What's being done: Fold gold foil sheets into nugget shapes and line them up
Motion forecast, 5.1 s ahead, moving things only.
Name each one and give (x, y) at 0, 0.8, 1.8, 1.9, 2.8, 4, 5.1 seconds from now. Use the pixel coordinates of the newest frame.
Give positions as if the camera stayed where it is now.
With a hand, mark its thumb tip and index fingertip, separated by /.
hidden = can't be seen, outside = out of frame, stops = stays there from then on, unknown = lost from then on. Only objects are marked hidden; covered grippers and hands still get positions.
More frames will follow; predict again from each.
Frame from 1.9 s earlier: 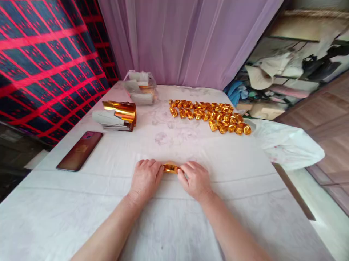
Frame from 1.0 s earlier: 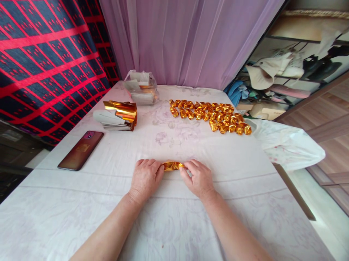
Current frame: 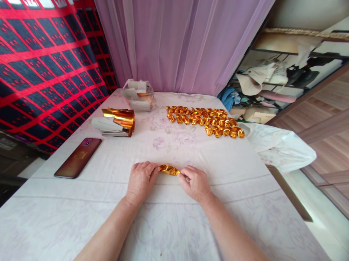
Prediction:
gold foil nugget: (170, 170) (205, 133) stops
left hand: (158, 167)/(158, 169) (151, 159)/(153, 162) stops
right hand: (181, 173)/(182, 181) (206, 136)/(204, 139) (202, 136)/(202, 138) (202, 136)/(202, 138) (204, 136)/(203, 138) (202, 140)/(201, 145) (197, 154)/(196, 159)

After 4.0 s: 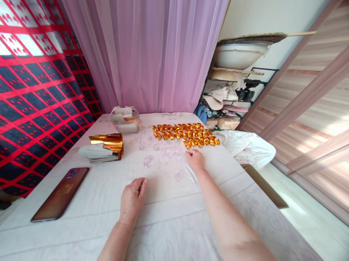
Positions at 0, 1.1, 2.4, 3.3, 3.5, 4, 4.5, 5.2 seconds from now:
gold foil sheet with white back: hidden hidden hidden (114, 143) (116, 145) (124, 147) (151, 144) (151, 168)
left hand: (145, 180)/(147, 182) (144, 179)/(146, 182) (130, 172)/(131, 177) (110, 170)/(119, 175) (112, 169)/(120, 175) (113, 170)/(120, 174) (121, 173)/(124, 176) (151, 193)/(151, 178)
right hand: (187, 152)/(188, 157) (186, 166)/(186, 171) (171, 165)/(171, 170) (120, 146)/(123, 150) (122, 146)/(123, 151) (134, 145)/(135, 151) (162, 146)/(158, 144) (160, 183)/(155, 182)

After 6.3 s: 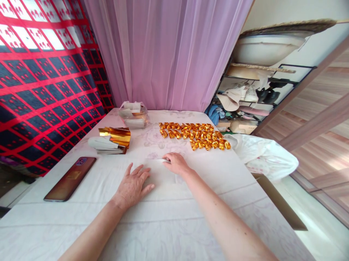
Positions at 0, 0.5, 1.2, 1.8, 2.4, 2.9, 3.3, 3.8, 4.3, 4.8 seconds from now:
gold foil sheet with white back: (159, 170) (166, 172) (165, 183) (161, 187) (162, 185) stops
left hand: (153, 185)/(149, 178) (161, 181)/(161, 170) (160, 190)/(165, 177) (147, 186)/(157, 169) (169, 211)/(168, 188) (168, 208)/(167, 188) (168, 207)/(167, 187) (166, 202)/(166, 187) (165, 199)/(165, 186) (161, 193)/(164, 187)
right hand: (164, 163)/(162, 160) (174, 177)/(170, 170) (174, 188)/(172, 190) (171, 180)/(173, 186) (171, 178)/(172, 182) (173, 177)/(172, 178) (173, 178)/(168, 177) (173, 178)/(168, 177) (173, 178)/(168, 176) (170, 193)/(168, 184)

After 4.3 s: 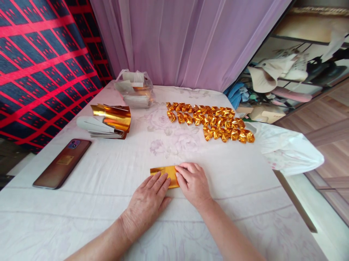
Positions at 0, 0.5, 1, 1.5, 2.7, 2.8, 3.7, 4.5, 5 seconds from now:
gold foil sheet with white back: (165, 177) (166, 177) (166, 179) (165, 180) (161, 181) (161, 181) (163, 183) stops
left hand: (169, 195)/(170, 180) (164, 188)/(168, 181) (164, 191)/(167, 183) (166, 194)/(168, 182) (149, 172)/(149, 169) (149, 173)/(149, 169) (150, 174)/(150, 169) (150, 174)/(150, 169) (153, 174)/(155, 171)
right hand: (179, 172)/(174, 168) (175, 188)/(174, 179) (178, 173)/(176, 168) (175, 175)/(174, 175) (177, 175)/(175, 171) (178, 175)/(175, 171) (179, 174)/(177, 171) stops

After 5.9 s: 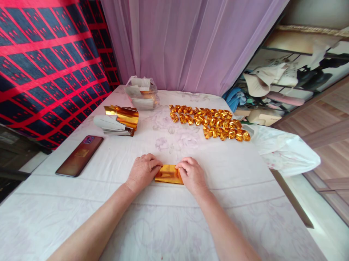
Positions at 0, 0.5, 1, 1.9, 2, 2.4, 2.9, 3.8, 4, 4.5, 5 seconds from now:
left hand: (159, 166)/(162, 167) (161, 169)/(161, 166) (161, 174)/(161, 165) (166, 182)/(161, 166) (166, 182)/(161, 166) (171, 180)/(161, 164) (164, 181)/(161, 165) (156, 181)/(158, 171) stops
right hand: (182, 167)/(175, 169) (175, 168)/(175, 169) (172, 172)/(175, 168) (174, 179)/(174, 168) (175, 180)/(174, 168) (178, 180)/(174, 167) (178, 180)/(173, 167) (184, 174)/(178, 168) (166, 178)/(163, 179) (171, 181)/(173, 186) (179, 182)/(177, 171)

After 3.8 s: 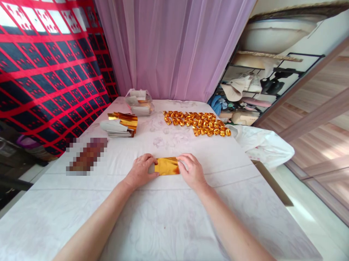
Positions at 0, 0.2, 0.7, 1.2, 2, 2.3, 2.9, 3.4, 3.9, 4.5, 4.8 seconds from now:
gold foil sheet with white back: (167, 166) (166, 165) (166, 167) (167, 166) (169, 167) (167, 167) (167, 168) (171, 160) stops
left hand: (156, 173)/(157, 165) (156, 173)/(157, 164) (156, 174)/(157, 165) (156, 174)/(158, 165) (167, 181)/(171, 173) (163, 185)/(166, 174) (156, 187)/(160, 176) (164, 173)/(167, 167) (164, 165)/(165, 165) (164, 164)/(164, 164) (161, 163)/(162, 165)
right hand: (179, 163)/(174, 159) (165, 169)/(162, 170) (169, 171)/(171, 175) (176, 169)/(173, 161) (167, 183)/(171, 163) (168, 183)/(171, 163) (168, 182)/(171, 164) (175, 168)/(175, 156) (178, 167)/(177, 163) (181, 162)/(181, 164) (181, 161)/(182, 165)

